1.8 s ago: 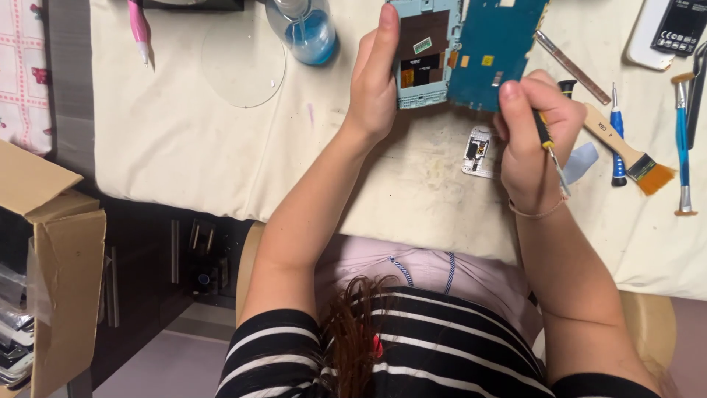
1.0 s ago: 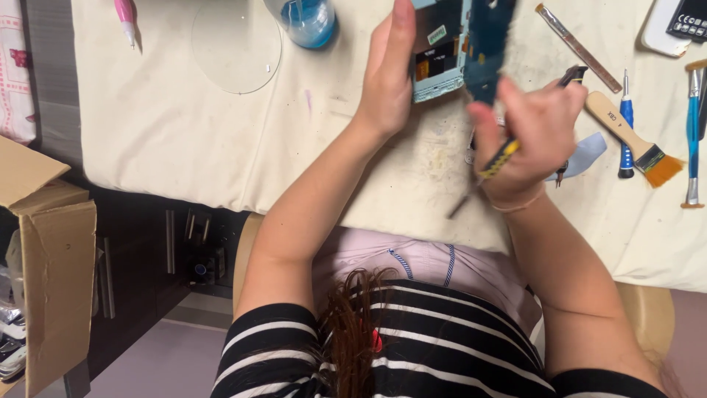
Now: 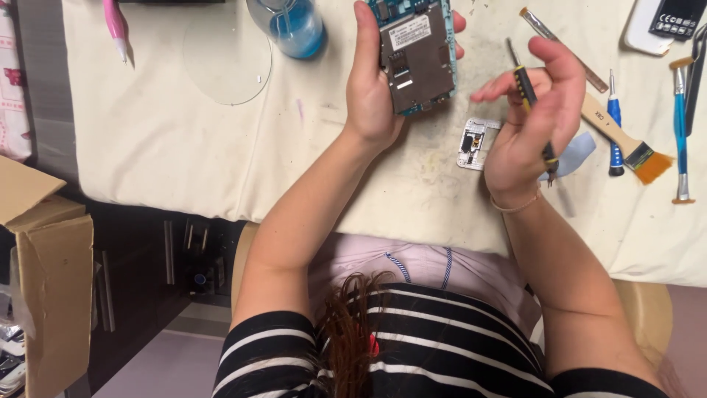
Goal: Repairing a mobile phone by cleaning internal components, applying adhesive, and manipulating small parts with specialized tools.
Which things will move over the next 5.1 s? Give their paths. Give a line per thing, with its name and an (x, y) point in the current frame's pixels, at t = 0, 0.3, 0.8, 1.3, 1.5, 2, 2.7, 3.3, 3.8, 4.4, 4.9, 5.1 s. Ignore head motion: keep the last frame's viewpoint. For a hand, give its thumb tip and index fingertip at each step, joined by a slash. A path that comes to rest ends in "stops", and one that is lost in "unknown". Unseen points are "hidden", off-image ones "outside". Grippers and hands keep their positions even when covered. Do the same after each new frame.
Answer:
light blue phone frame: (425, 51) (429, 51) (429, 53) (423, 56) (421, 56) (416, 59) (417, 63) (429, 71) (424, 63) (421, 56) (417, 40) (420, 48)
phone circuit board with metal shield: (415, 51) (418, 53) (420, 57) (414, 57) (412, 58) (409, 59) (410, 63) (424, 68) (420, 61) (422, 65) (535, 39) (534, 30)
yellow and black pry tool: (530, 105) (502, 137) (498, 141) (479, 153) (476, 154) (466, 156) (477, 152) (520, 132) (533, 135) (494, 118) (555, 99) (556, 97)
left hand: (359, 6)/(450, 15) (362, 9)/outside (369, 25)/outside (359, 31)/(452, 12) (358, 35)/(461, 39) (352, 40)/(454, 35) (354, 42)/(454, 33) (371, 32)/(475, 44) (367, 27)/(457, 33) (363, 29)/(450, 28) (379, 6)/(451, 1) (388, 16)/(460, 16)
right hand: (554, 88)/(535, 48) (472, 107)/(470, 88) (468, 104)/(461, 93) (459, 114)/(453, 95) (456, 113)/(453, 97) (452, 111)/(450, 91) (461, 110)/(459, 92) (502, 95)/(488, 82) (535, 117)/(528, 78) (424, 121)/(490, 95) (527, 90)/(549, 63) (540, 66)/(523, 39)

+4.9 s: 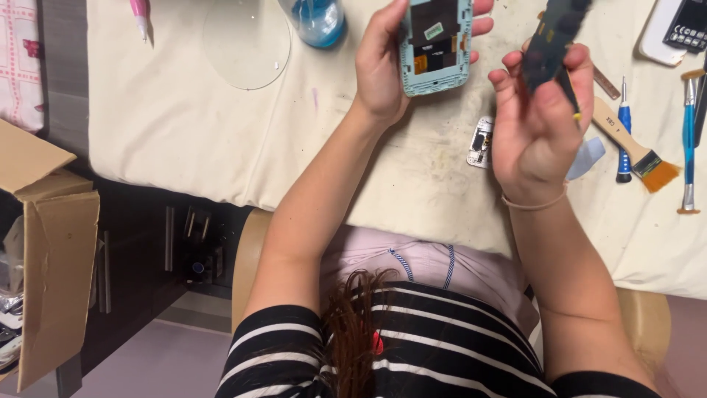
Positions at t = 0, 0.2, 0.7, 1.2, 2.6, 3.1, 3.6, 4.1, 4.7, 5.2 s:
light blue phone frame: (436, 33) (439, 41) (460, 61) (462, 74) (445, 41) (487, 59) (500, 65) (504, 68) (483, 53) (438, 55)
phone circuit board with metal shield: (552, 39) (550, 31) (549, 20) outside (398, 24) stops
yellow and black pry tool: (570, 97) (570, 96) (570, 94) hidden (545, 67) outside outside hidden hidden outside
black curved tweezers: (701, 102) (701, 102) (701, 102) (701, 102) (701, 102) (701, 102) (701, 102) (701, 102) outside (514, 94)
left hand: outside (410, 7)/(481, 12) (465, 36)/(481, 28) (421, 11)/(500, 52) (439, 52)/(452, 9) (471, 101)/(499, 19) (513, 87)/(514, 50) (486, 47)/(524, 48) (448, 21)/(517, 16) (387, 18)/(468, 2)
right hand: (543, 86)/(565, 62) (557, 64)/(540, 38) (572, 47)/(532, 31) (523, 37)/(500, 50) (543, 41)/(537, 34) (676, 133)/(679, 182) outside (698, 76)/(702, 83) outside (469, 80)/(496, 61)

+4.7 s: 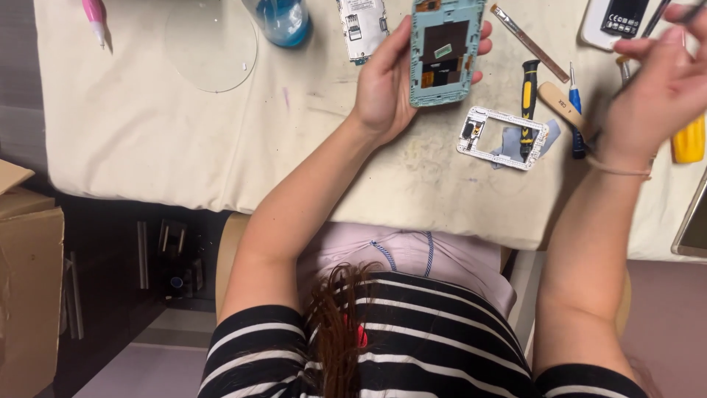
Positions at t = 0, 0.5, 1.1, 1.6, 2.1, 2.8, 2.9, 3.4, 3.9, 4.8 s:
light blue phone frame: (445, 46) (403, 49) (421, 106) (426, 107) (427, 107) stops
black curved tweezers: (654, 22) (476, 83) (461, 68) (482, 84) (475, 77) (479, 84) stops
left hand: (410, 17)/(474, 10) (352, 16)/outside (406, 89)/(409, 73) (420, 116)/(419, 95) (427, 137)/(425, 79) (428, 134)/(434, 82) (427, 134)/(436, 79) stops
right hand: (679, 31)/(680, 14) (434, 73)/(458, 54) (450, 81)/(448, 78) (472, 82)/(460, 73) (479, 78)/(463, 64) (464, 76)/(459, 75) (464, 78)/(458, 77) (461, 77)/(455, 75) (467, 71)/(460, 74) (460, 76)/(454, 74)

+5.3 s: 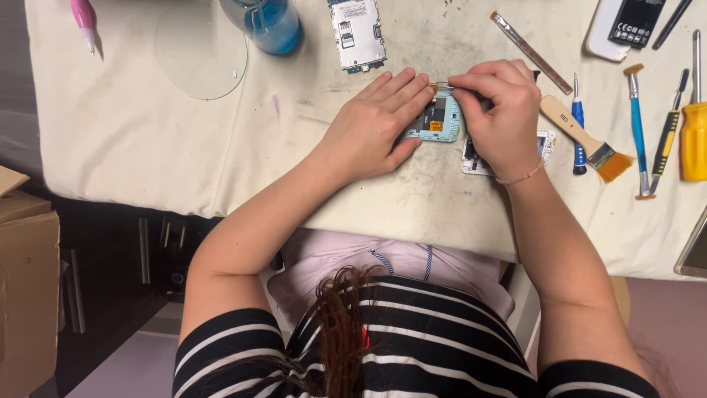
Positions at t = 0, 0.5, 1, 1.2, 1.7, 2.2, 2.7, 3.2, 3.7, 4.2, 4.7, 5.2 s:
light blue phone frame: (428, 113) (426, 114) (426, 113) (426, 113) (428, 113) (426, 113) (426, 113) (426, 115) (421, 108) (413, 92) stops
black curved tweezers: (474, 93) (477, 94) (471, 95) (471, 95) (478, 94) (474, 94) (473, 94) (471, 97) (478, 99) (468, 106) (468, 103) (458, 102)
left hand: (416, 141)/(434, 89) (414, 143)/(431, 89) (415, 143)/(432, 90) (415, 143)/(433, 90) (415, 142)/(432, 89) (415, 142)/(432, 90) (415, 143)/(432, 91) (415, 143)/(432, 91) (412, 133)/(425, 83) (413, 122)/(413, 65) stops
right hand: (457, 84)/(451, 80) (463, 82)/(455, 83) (458, 82)/(447, 84) (457, 82)/(446, 84) (463, 82)/(455, 80) (456, 83)/(450, 82) (458, 81)/(450, 83) (458, 80)/(447, 85) (462, 84)/(455, 84) (452, 96)/(446, 92) (452, 99)/(448, 86) (445, 106)/(444, 99)

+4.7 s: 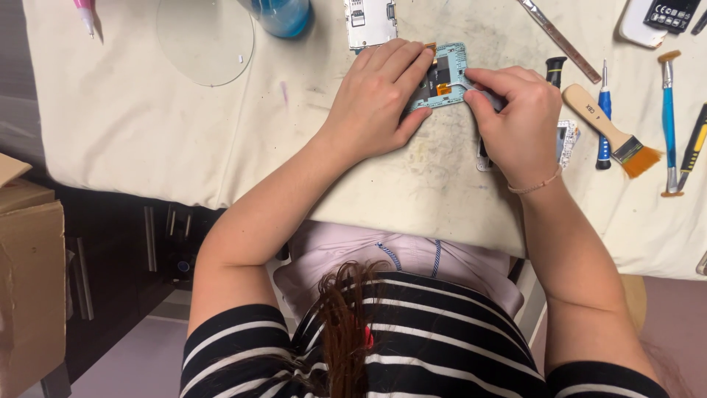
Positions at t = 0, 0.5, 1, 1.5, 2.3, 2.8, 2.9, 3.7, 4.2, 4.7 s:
black curved tweezers: (486, 94) (476, 92) (485, 92) (483, 95) (484, 93) (482, 88) (482, 87) (460, 98) (451, 86) (453, 85)
right hand: (470, 89)/(466, 75) (461, 97)/(461, 89) (467, 91)/(465, 82) (461, 91)/(459, 83) (467, 85)/(462, 83) (468, 86)/(462, 84) (468, 85)/(460, 85) (455, 95)/(444, 88) (446, 97)/(451, 86) (447, 96)/(451, 85)

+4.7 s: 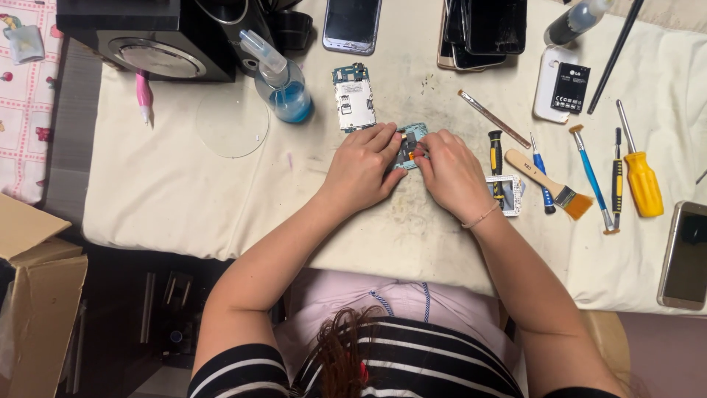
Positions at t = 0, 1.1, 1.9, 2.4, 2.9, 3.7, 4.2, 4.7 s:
black curved tweezers: (422, 151) (415, 147) (417, 152) (423, 151) (420, 159) (428, 161) (434, 157) (436, 156)
right hand: (419, 160)/(421, 152) (420, 153)/(423, 152) (417, 155)/(421, 153) (416, 156)/(419, 151) (415, 154)/(406, 149) (426, 157)/(421, 159) (425, 156)/(425, 159) (432, 156)/(427, 162)

